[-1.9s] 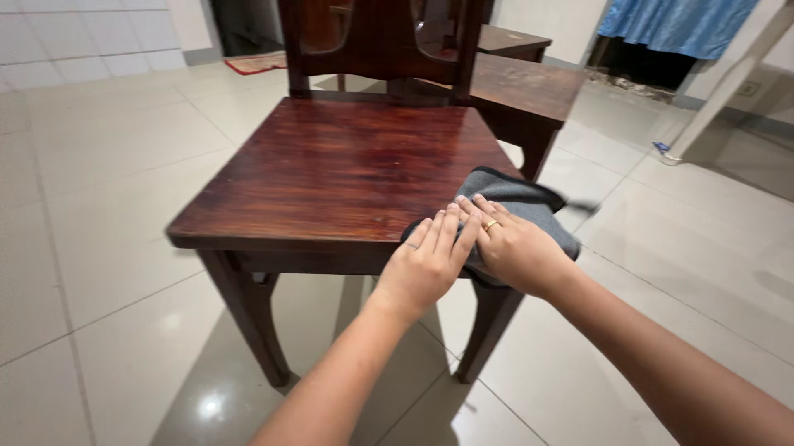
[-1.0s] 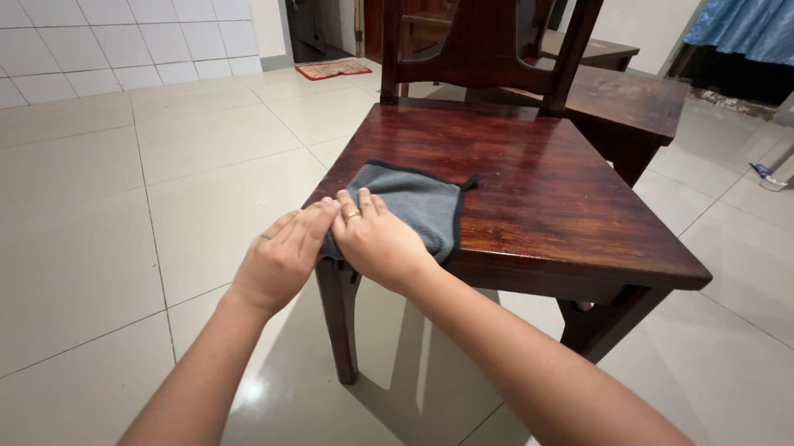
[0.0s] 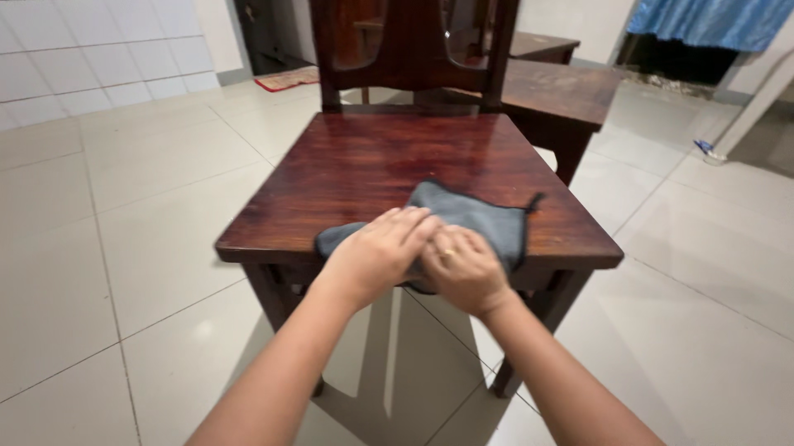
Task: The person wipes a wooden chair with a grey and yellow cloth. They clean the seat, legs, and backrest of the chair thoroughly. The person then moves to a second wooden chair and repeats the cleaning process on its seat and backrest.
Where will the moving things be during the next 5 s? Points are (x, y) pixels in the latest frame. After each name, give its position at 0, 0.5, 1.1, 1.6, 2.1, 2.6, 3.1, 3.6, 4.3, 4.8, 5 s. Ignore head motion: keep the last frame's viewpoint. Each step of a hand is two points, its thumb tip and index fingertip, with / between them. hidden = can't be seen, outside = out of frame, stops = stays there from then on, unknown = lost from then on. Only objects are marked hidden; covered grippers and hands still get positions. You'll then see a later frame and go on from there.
grey and yellow cloth: (447, 225) (561, 226) (526, 289) (614, 272) (577, 311) (601, 284) (574, 349) (563, 395) (543, 391) (592, 306) (598, 273)
left hand: (415, 250)/(433, 218) (546, 251)/(609, 227) (499, 307)/(564, 296) (515, 280)/(594, 290) (520, 338)/(578, 322) (546, 327)/(605, 300) (563, 371)/(584, 348) (538, 410)/(559, 402) (532, 403)/(563, 397) (569, 330)/(609, 318) (519, 303)/(572, 289)
right hand: (428, 258)/(427, 236) (529, 257)/(562, 234) (515, 326)/(562, 287) (550, 274)/(570, 262) (524, 325)/(547, 304) (534, 296)/(557, 286) (533, 360)/(574, 340) (533, 411)/(543, 394) (538, 398)/(544, 389) (535, 322)/(565, 305) (506, 288)/(548, 273)

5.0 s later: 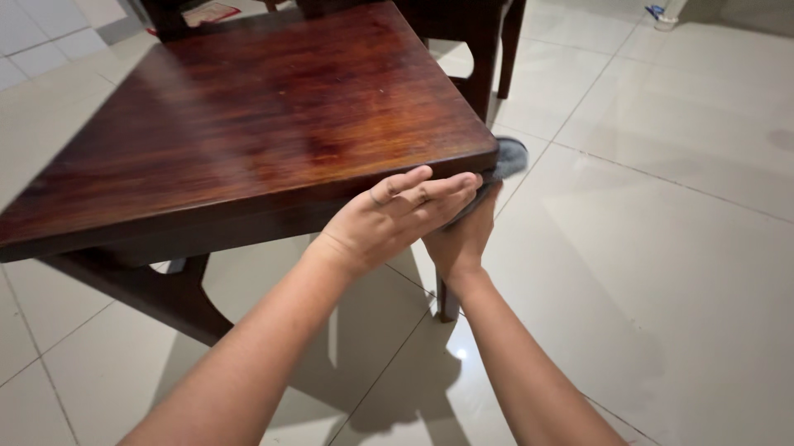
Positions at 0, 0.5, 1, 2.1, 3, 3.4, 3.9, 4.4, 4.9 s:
grey and yellow cloth: (501, 164) (435, 180) (407, 205) (280, 237) (424, 211) (304, 197) (177, 222) (167, 228) (152, 195)
left hand: (423, 211)/(469, 184) (349, 227)/(366, 205) (338, 235)/(355, 188) (179, 241)/(149, 211) (148, 229)/(89, 212) (48, 237)/(36, 223) (155, 233)/(100, 227) (111, 222)/(93, 225) (65, 249)/(124, 217)
right hand: (418, 200)/(457, 176) (383, 203)/(429, 164) (405, 222)/(398, 189) (293, 230)/(283, 216) (460, 187)/(398, 160) (310, 208)/(251, 121) (189, 220)/(89, 140) (189, 273)/(109, 241) (140, 255)/(72, 236)

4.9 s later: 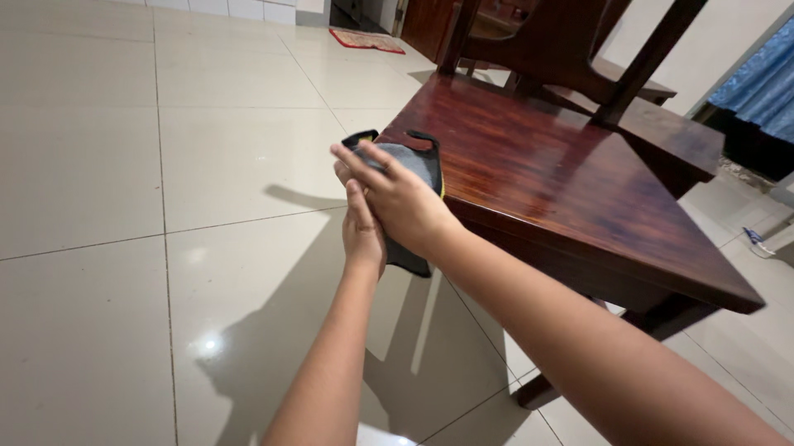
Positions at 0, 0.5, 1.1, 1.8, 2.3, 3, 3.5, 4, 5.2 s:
grey and yellow cloth: (409, 180) (363, 224) (355, 285) (353, 319) (364, 282) (404, 238) (397, 242) (381, 292) (387, 216)
left hand: (347, 186)/(358, 177) (328, 245)/(354, 239) (343, 298)/(345, 295) (375, 294)/(365, 294) (346, 258)/(369, 237) (413, 248)/(391, 203) (401, 249)/(388, 203) (388, 288)/(389, 275) (370, 198)/(386, 190)
right hand: (380, 217)/(351, 179) (369, 252)/(371, 239) (360, 289)/(360, 280) (383, 327)/(381, 325) (367, 322)/(359, 271) (379, 273)/(412, 254) (355, 283)/(379, 261) (356, 316)/(392, 296) (409, 242)/(391, 230)

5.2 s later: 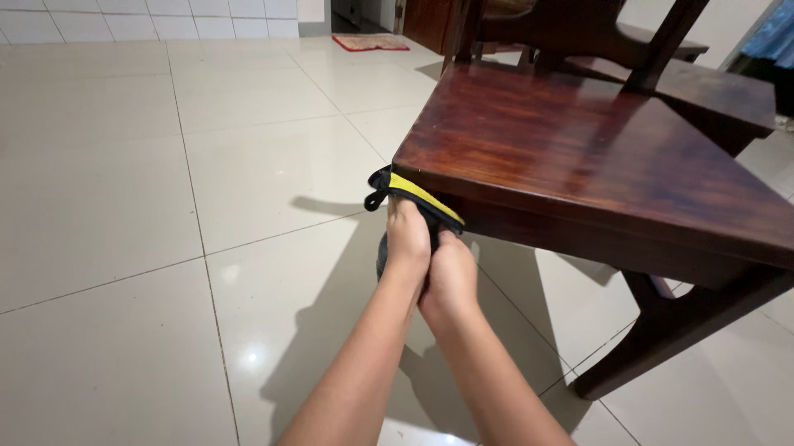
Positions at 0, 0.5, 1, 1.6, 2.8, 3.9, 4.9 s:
grey and yellow cloth: (416, 204) (430, 180) (485, 236) (686, 270) (639, 242) (717, 248) outside
glossy dark red wooden chair: (571, 149) (571, 149) (571, 149) (571, 149) (546, 128) (594, 147) (672, 153)
left hand: (397, 187)/(409, 178) (422, 150)/(391, 161) (545, 192)/(471, 200) (698, 244)/(667, 266) (411, 137)/(386, 117) (528, 232)/(508, 182) outside
right hand: (444, 227)/(422, 219) (423, 212)/(489, 185) (506, 233)/(568, 225) (742, 233)/outside (641, 230)/(665, 187) (698, 225)/(704, 189) (788, 252)/(783, 201)

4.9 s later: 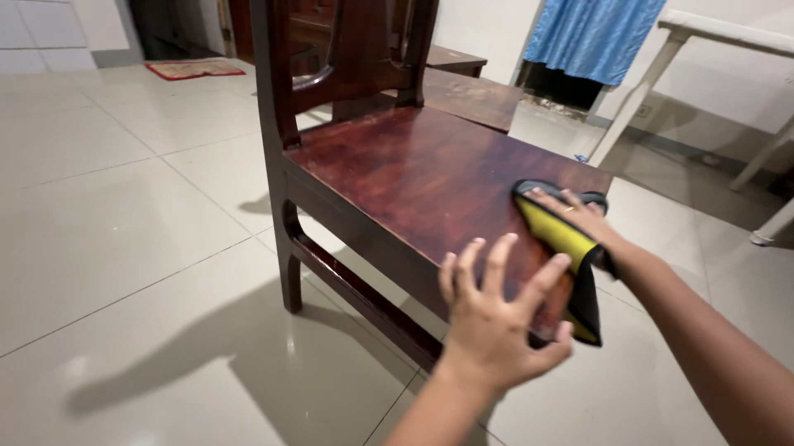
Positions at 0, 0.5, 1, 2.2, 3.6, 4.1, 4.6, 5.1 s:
grey and yellow cloth: (564, 242) (573, 260) (539, 296) (373, 204) (504, 263) (517, 277) (451, 264) (444, 257)
glossy dark red wooden chair: (434, 180) (465, 187) stops
left hand: (568, 332)/(561, 263) (624, 350)/(619, 273) (479, 349)/(484, 301) (328, 194)/(345, 171) (479, 255)/(488, 234) (490, 294)/(512, 275) (401, 259)/(420, 248) (394, 255)/(411, 240)
right hand: (543, 238)/(531, 197) (523, 292)/(511, 228) (506, 334)/(492, 256) (361, 204)/(359, 172) (492, 279)/(493, 245) (494, 319)/(495, 290) (430, 301)/(411, 264) (452, 315)/(420, 280)

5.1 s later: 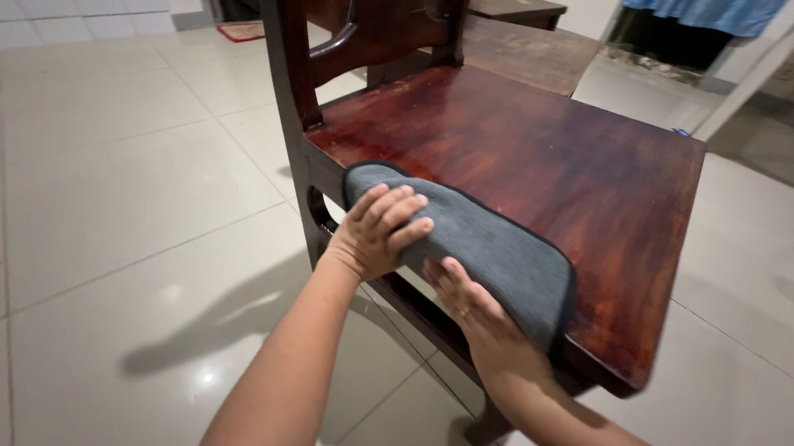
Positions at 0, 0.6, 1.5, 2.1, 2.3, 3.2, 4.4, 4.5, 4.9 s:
grey and yellow cloth: (465, 245) (387, 165) (357, 189) (338, 196) (340, 214) (350, 263) (383, 300) (380, 301) (409, 305)
left hand: (411, 235)/(428, 221) (359, 206)/(364, 158) (346, 219)/(318, 172) (326, 224)/(320, 175) (331, 229)/(333, 201) (321, 226)/(319, 203) (349, 243)/(352, 232) (346, 240)/(347, 233) (368, 266)/(371, 249)
right hand: (466, 315)/(429, 271) (398, 215)/(356, 180) (362, 214)/(323, 189) (311, 225)/(301, 169) (314, 236)/(309, 183) (325, 256)/(355, 222) (346, 271)/(370, 247) (345, 255)/(360, 244) (369, 276)/(384, 258)

